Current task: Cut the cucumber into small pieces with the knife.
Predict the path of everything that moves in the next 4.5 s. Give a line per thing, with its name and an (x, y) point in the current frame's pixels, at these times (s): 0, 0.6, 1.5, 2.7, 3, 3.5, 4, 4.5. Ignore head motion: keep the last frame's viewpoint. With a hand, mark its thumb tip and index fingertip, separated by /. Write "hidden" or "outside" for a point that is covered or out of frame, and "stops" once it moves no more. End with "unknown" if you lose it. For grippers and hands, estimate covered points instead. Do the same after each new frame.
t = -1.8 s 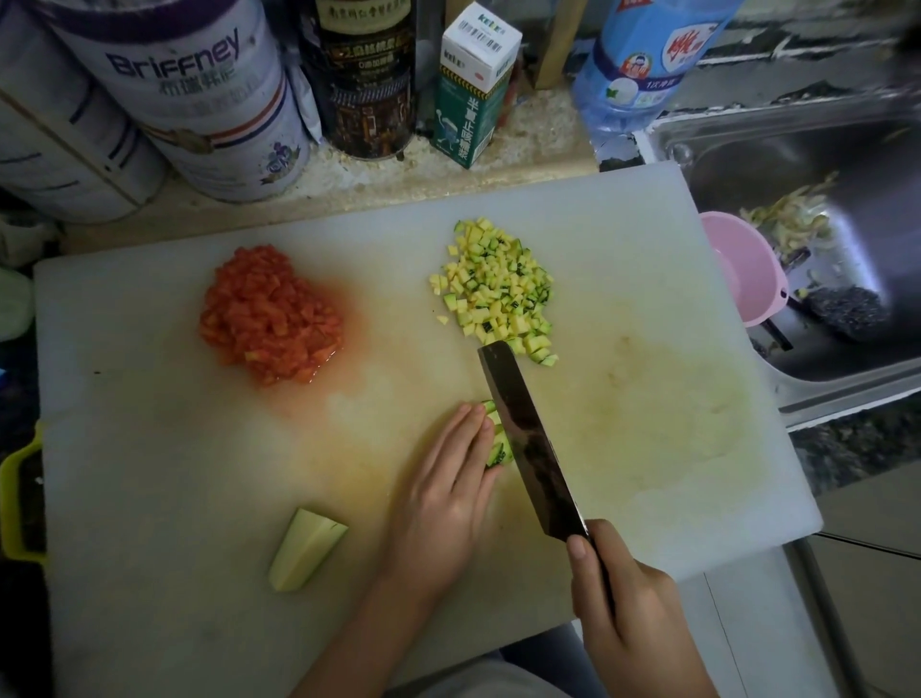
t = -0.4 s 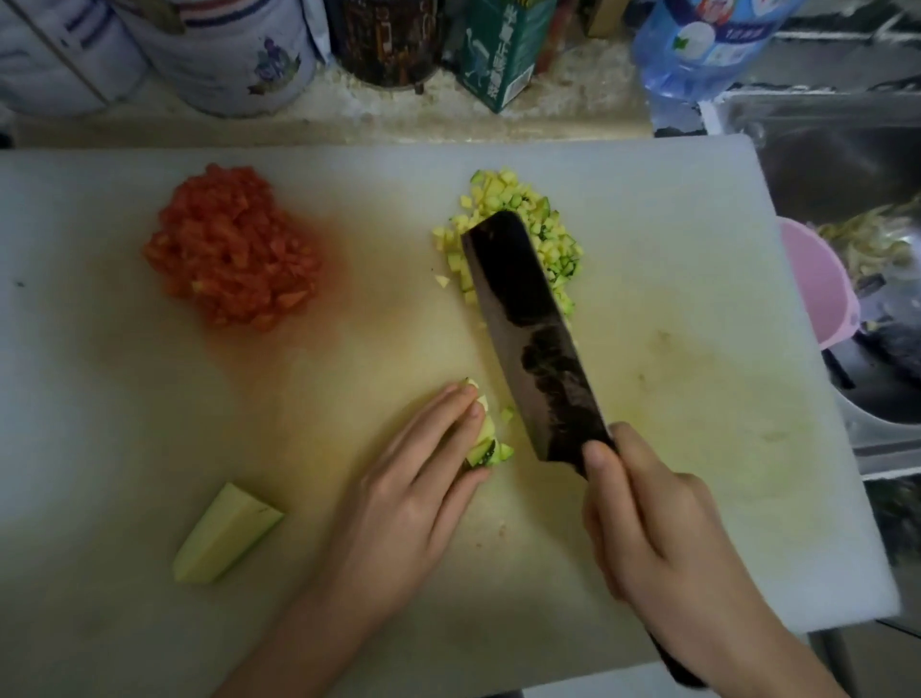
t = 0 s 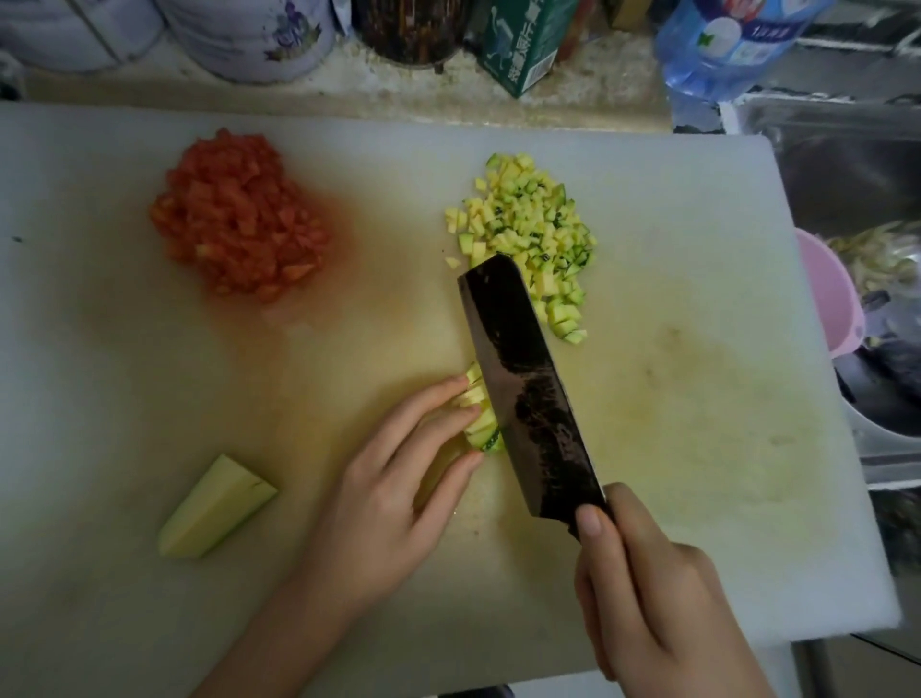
black kitchen knife: (555, 461) (554, 462) (549, 475) (510, 444) (520, 376) (534, 453) (529, 462) (507, 459)
left hand: (470, 445)/(472, 404) (470, 438)/(471, 417) (472, 446)/(472, 425) (470, 431)/(469, 415) (471, 435)/(471, 405) (456, 435)/(455, 416) (455, 430)/(452, 410) (453, 428)/(454, 409)
right hand: (586, 541)/(571, 548) (565, 545)/(537, 553) (569, 528)/(554, 546) (516, 476)/(522, 506) (536, 403)/(544, 448) (568, 525)/(554, 537) (546, 514)/(541, 530) (519, 500)/(517, 517)

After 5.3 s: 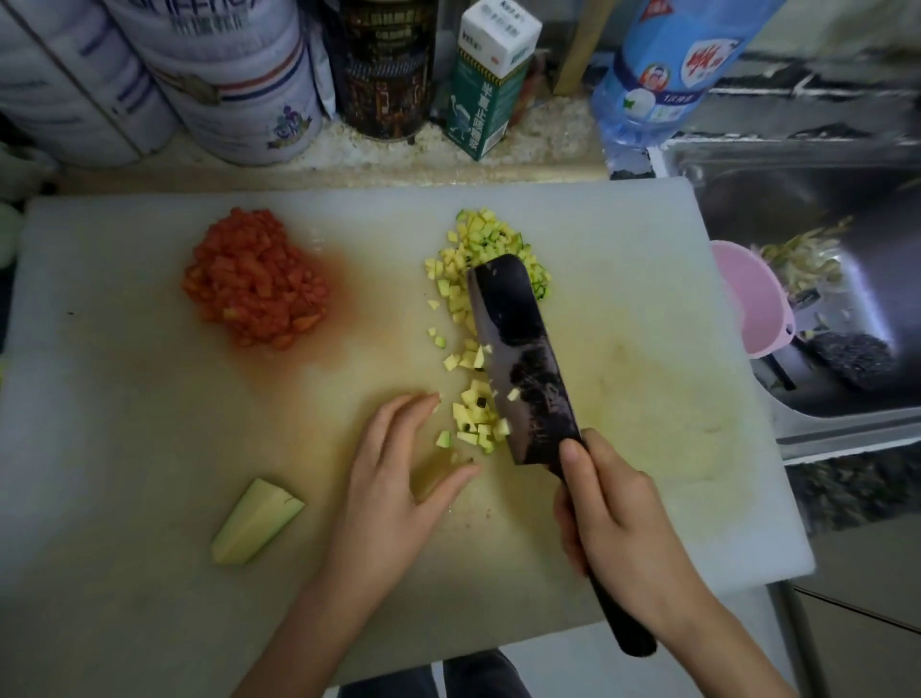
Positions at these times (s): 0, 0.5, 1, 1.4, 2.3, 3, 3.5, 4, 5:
black kitchen knife: (540, 417) (540, 417) (563, 428) (539, 434) (571, 472) (563, 482) (510, 522) (521, 378) (630, 251)
bunch of cucumber strips: (473, 416) (473, 412) (473, 408) (482, 429) (506, 411) (478, 405) (477, 424) hidden hidden
pile of diced cucumber: (485, 259) (485, 259) (485, 259) (485, 259) (485, 259) (485, 259) (485, 259) (493, 281) (497, 300)
left hand: (477, 462)/(438, 394) (515, 400)/(502, 342) (456, 418)/(460, 403) (398, 447)/(407, 403) (516, 424)/(509, 401) (370, 383)/(382, 382) (332, 472)/(353, 455) (345, 419)/(365, 399) (431, 303)/(419, 275)
right hand: (563, 443)/(563, 485) (556, 445)/(548, 486) (581, 442)/(582, 490) (566, 494)/(599, 489) (595, 504)/(641, 485) (609, 536)/(644, 522) (559, 556)/(576, 557) (569, 388)/(575, 395) (682, 272)/(669, 300)

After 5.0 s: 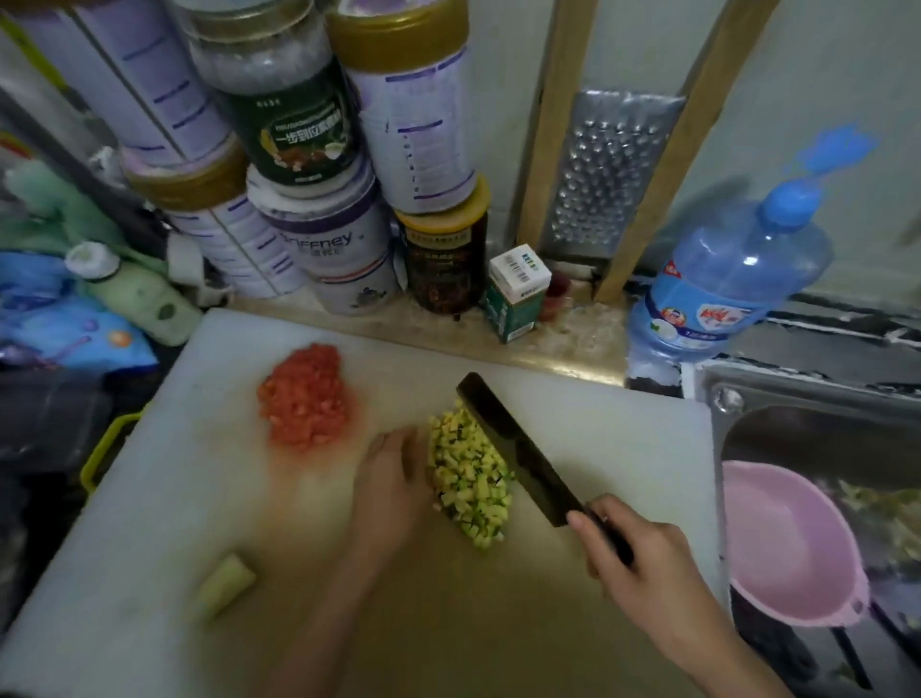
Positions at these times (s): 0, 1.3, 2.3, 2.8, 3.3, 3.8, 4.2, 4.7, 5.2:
black kitchen knife: (547, 486) (552, 481) (576, 494) (492, 553) (314, 630) (297, 646) (337, 646) (328, 647) (330, 654)
large cucumber wedge: (222, 587) (222, 587) (222, 587) (224, 587) (227, 588) (293, 605) (316, 609) stops
left hand: (413, 458)/(416, 431) (436, 455)/(436, 437) (436, 491)/(439, 446) (248, 615)/(229, 564) (205, 631)/(222, 592) (271, 622)/(279, 598) (296, 624)/(298, 592) (294, 627)/(296, 599) (296, 629)/(297, 604)
right hand: (577, 525)/(576, 543) (584, 506)/(572, 503) (605, 508)/(594, 521) (520, 605)/(501, 574) (341, 658)/(316, 651) (322, 684)/(308, 665) outside/(365, 639) outside/(350, 653) (337, 684)/(346, 670)

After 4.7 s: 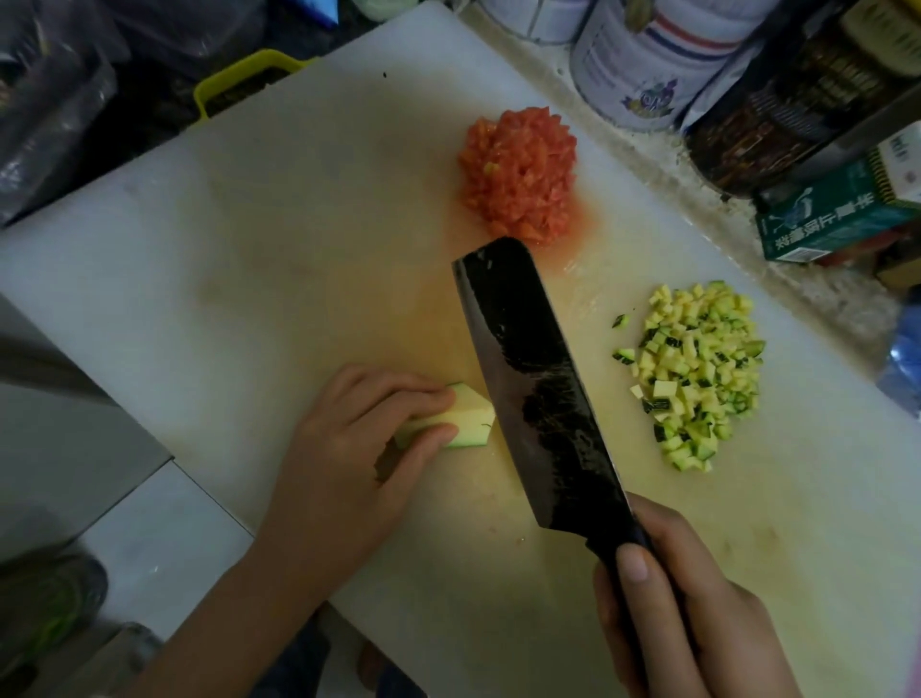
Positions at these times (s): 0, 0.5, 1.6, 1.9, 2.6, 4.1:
black kitchen knife: (573, 468) (556, 479) (550, 393) (562, 433) (529, 441) (539, 436)
left hand: (448, 421)/(446, 392) (450, 425)/(447, 398) (450, 414)/(430, 412) (444, 411)/(433, 406) (435, 418)/(434, 405) (429, 418)/(428, 407)
right hand: (636, 550)/(580, 493) (598, 525)/(552, 510) (596, 445)/(563, 460) (618, 511)/(576, 476) (562, 495)/(539, 505) (563, 498)/(554, 506)

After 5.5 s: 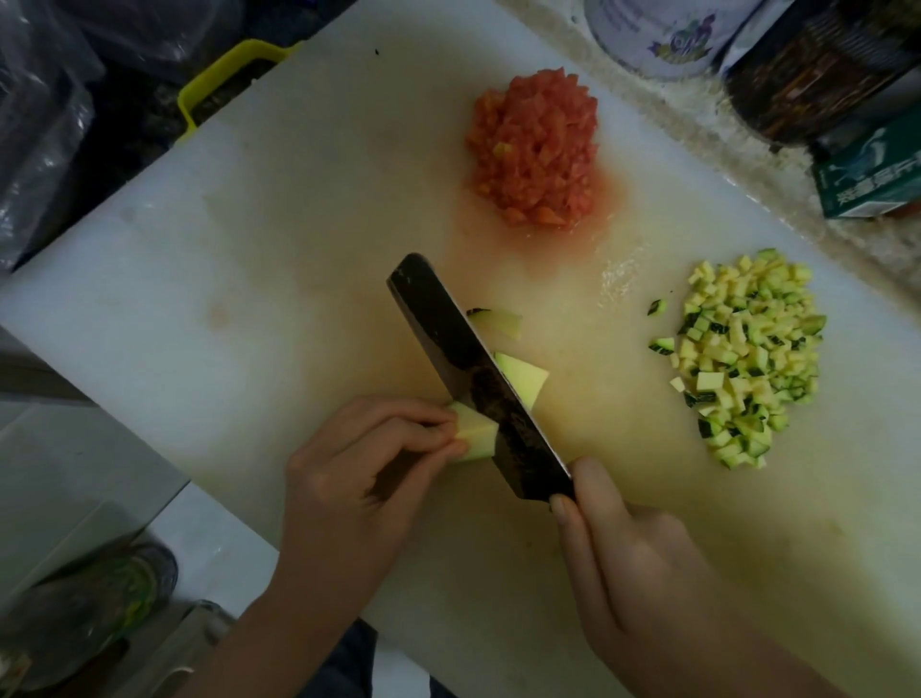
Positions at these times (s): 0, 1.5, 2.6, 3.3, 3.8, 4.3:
black kitchen knife: (521, 443) (532, 457) (633, 458) (687, 505) (662, 494) (724, 444)
large cucumber wedge: (469, 432) (457, 434) (442, 438) (346, 395) stops
triangular cucumber slice: (522, 379) (522, 379) (522, 379) (590, 428) (505, 381) (505, 381)
left hand: (454, 437)/(447, 428) (440, 445)/(436, 430) (459, 446)/(444, 401) (648, 484)/(617, 409) (471, 356)/(445, 344) (470, 360)/(453, 361)
right hand: (538, 501)/(545, 506) (582, 496)/(566, 515) (664, 530)/(648, 514) (742, 564)/(709, 495) (742, 558)/(710, 498) (777, 546)/(754, 493)

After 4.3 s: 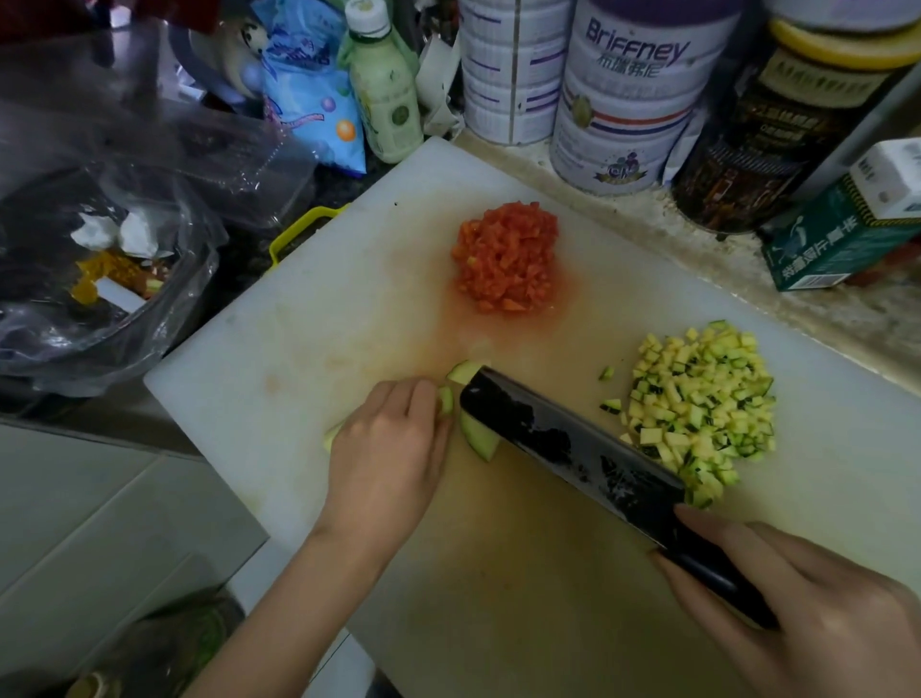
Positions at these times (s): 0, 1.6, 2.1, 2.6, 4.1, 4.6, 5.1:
black kitchen knife: (633, 485) hidden hidden hidden hidden (557, 477) (526, 487)
triangular cucumber slice: (465, 374) (465, 374) (465, 374) (465, 374) (491, 374) (447, 330) (437, 366)
triangular cucumber slice: (445, 400) hidden hidden hidden (419, 426) stops

